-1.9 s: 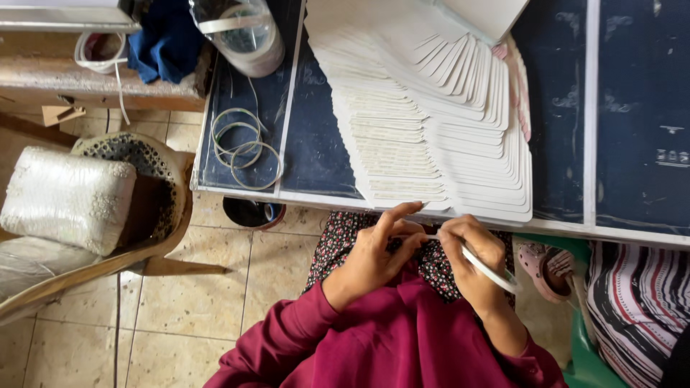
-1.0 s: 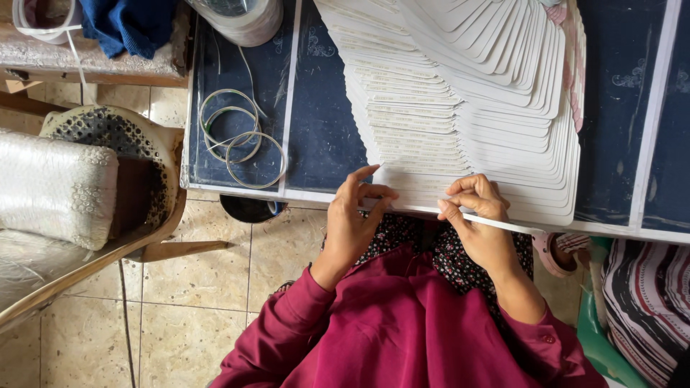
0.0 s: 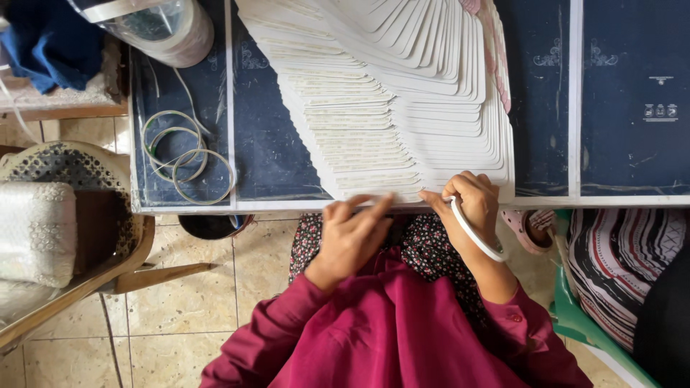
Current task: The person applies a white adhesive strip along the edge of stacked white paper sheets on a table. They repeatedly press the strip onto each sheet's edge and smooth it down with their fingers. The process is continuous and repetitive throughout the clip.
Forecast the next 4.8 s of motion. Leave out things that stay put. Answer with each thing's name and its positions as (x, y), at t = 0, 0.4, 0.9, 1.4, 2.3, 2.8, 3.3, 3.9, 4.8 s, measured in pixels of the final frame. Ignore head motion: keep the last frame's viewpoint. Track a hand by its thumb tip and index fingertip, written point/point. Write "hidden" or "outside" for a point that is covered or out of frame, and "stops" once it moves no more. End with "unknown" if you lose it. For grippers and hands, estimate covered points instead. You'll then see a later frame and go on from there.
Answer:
white adhesive tape roll: (478, 230) (479, 240) (486, 231) (493, 231) (482, 224) (483, 237) (492, 233) (478, 231) (476, 224)
left hand: (389, 218)/(393, 201) (387, 238)/(407, 217) (398, 221)/(406, 183) (385, 216)/(403, 181) (348, 211)/(335, 170) (401, 240)/(421, 222) (401, 223)/(408, 194) (366, 210)/(379, 182) (347, 208)/(347, 188)
right hand: (420, 194)/(447, 201) (444, 196)/(439, 202) (446, 184)/(456, 159) (428, 195)/(432, 211) (428, 193)/(442, 199) (435, 200)/(445, 202) (441, 195)/(434, 189) (417, 200)/(419, 212) (422, 195)/(440, 201)

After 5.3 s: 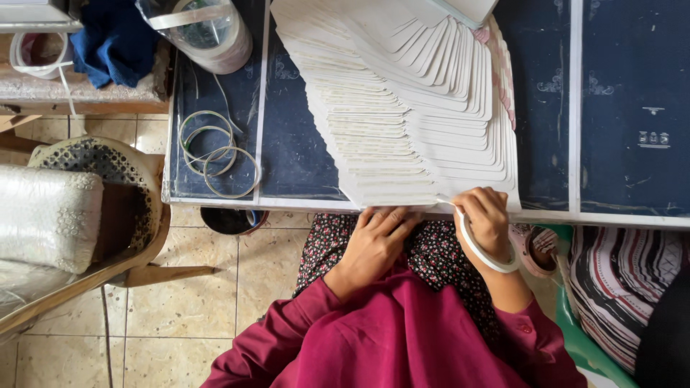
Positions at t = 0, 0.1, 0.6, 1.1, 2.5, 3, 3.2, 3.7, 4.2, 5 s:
white adhesive tape roll: (487, 242) (482, 242) (487, 244) (438, 230) (484, 227) (484, 252) (496, 238) (433, 230) (487, 230) (487, 230)
left hand: (402, 235)/(420, 218) (402, 240)/(418, 226) (410, 216)/(428, 192) (343, 198)/(347, 171) (408, 230)/(420, 216) (413, 217)/(429, 191) (408, 219)/(420, 194) (363, 209)/(352, 172) (368, 208)/(368, 187) (407, 227)/(421, 207)
right hand: (459, 201)/(454, 206) (454, 202)/(450, 207) (460, 197)/(458, 202) (386, 200)/(393, 214) (454, 190)/(450, 195) (459, 206)/(456, 220) (451, 197)/(450, 214) (383, 196)/(391, 214) (434, 198)/(455, 206) (453, 191)/(449, 195)

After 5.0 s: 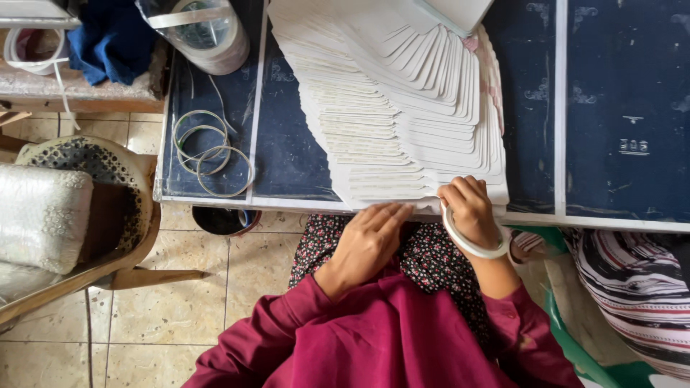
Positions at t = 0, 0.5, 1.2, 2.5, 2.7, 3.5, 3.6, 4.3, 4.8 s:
white adhesive tape roll: (475, 231) (478, 264) (425, 228) (482, 229) (480, 239) (429, 228) (425, 228) (470, 233) (473, 237)
left hand: (397, 226)/(411, 207) (402, 218)/(419, 193) (356, 209)/(351, 172) (400, 224)/(412, 206) (404, 224)/(414, 193) (341, 205)/(337, 171) (352, 208)/(339, 171) (399, 224)/(413, 207) (383, 241)/(408, 219)
right hand: (443, 193)/(439, 197) (459, 213)/(454, 231) (377, 195)/(390, 212) (437, 196)/(436, 194) (446, 196)/(447, 185) (380, 196)/(385, 214) (376, 195)/(384, 213) (422, 201)/(445, 209) (445, 197)/(439, 201)

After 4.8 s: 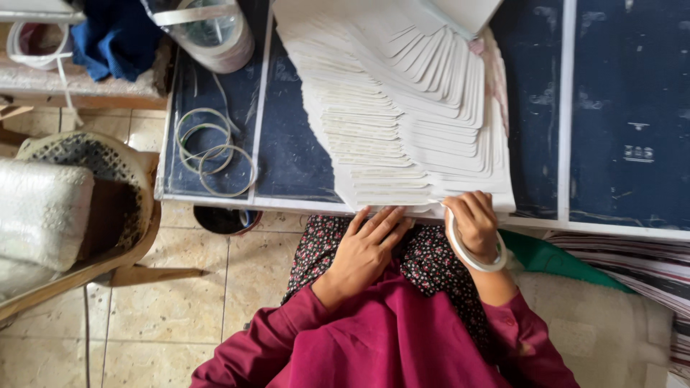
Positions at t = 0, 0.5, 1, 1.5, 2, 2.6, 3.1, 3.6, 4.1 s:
white adhesive tape roll: (477, 241) (483, 246) (449, 237) (424, 233) (470, 238) (471, 241) (481, 244) (465, 236) (425, 232)
left hand: (386, 243)/(411, 222) (406, 221)/(425, 196) (342, 201)/(350, 175) (358, 210)/(351, 169) (376, 216)/(382, 203) (390, 240)/(404, 225) (405, 225)/(418, 195) (360, 206)/(376, 182) (358, 214)/(348, 170)
right hand: (449, 200)/(443, 204) (454, 196)/(455, 199) (396, 210)/(399, 223) (380, 197)/(393, 211) (422, 205)/(445, 214) (444, 201)/(439, 204) (449, 198)/(452, 188) (410, 208)/(409, 221) (379, 200)/(392, 212)

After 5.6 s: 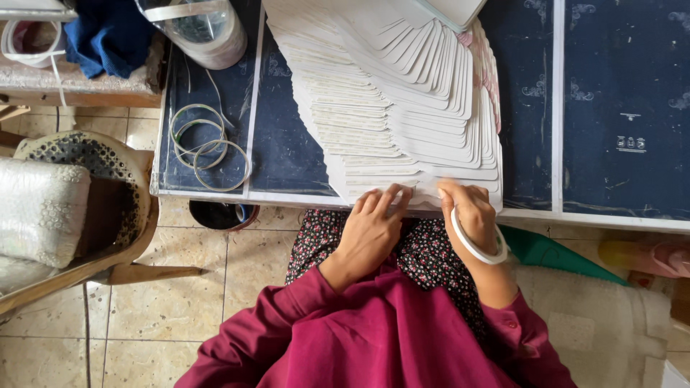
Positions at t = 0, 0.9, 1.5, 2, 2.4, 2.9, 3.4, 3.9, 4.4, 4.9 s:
white adhesive tape roll: (479, 235) (422, 220) (466, 228) (469, 239) (484, 228) (481, 251) (424, 220) (474, 225) (481, 235) (473, 219)
left hand: (397, 219)/(410, 194) (346, 199)/(339, 163) (366, 203)/(371, 188) (384, 235)/(402, 218) (397, 218)/(410, 196) (399, 211)/(413, 187) (348, 200)/(339, 162) (354, 201)/(348, 170) (403, 235)/(420, 217) (390, 236)/(402, 224)
right hand: (442, 190)/(439, 187) (372, 191)/(380, 209) (418, 197)/(438, 204) (445, 199)/(438, 202) (437, 195)/(432, 190) (459, 198)/(453, 216) (374, 190)/(380, 205) (424, 195)/(442, 204) (446, 199)/(448, 203) (438, 188)/(435, 192)

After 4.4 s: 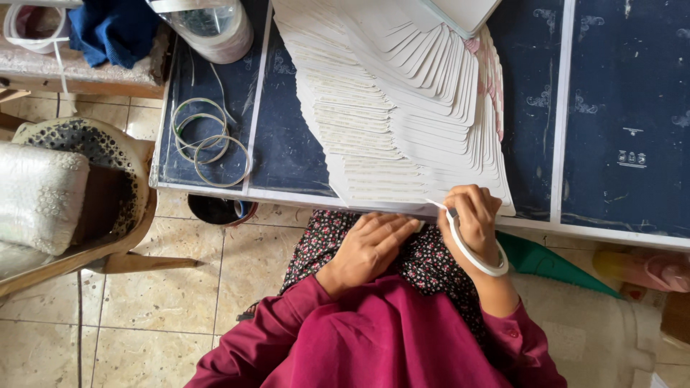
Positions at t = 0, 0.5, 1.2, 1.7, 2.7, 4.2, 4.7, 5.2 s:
white adhesive tape roll: (478, 244) (471, 227) (483, 252) (420, 227) (472, 242) (420, 229) (465, 234) (470, 238)
left hand: (400, 240)/(418, 223) (387, 240)/(400, 229) (397, 213)/(414, 188) (346, 201)/(343, 169) (392, 240)/(412, 224) (338, 201)/(344, 174) (350, 210)/(348, 173) (396, 234)/(424, 217)
right hand: (444, 206)/(447, 210) (437, 194)/(434, 198) (460, 201)/(452, 222) (370, 195)/(377, 213) (433, 208)/(444, 212) (370, 197)/(376, 216) (422, 201)/(433, 209) (419, 211)/(440, 210)

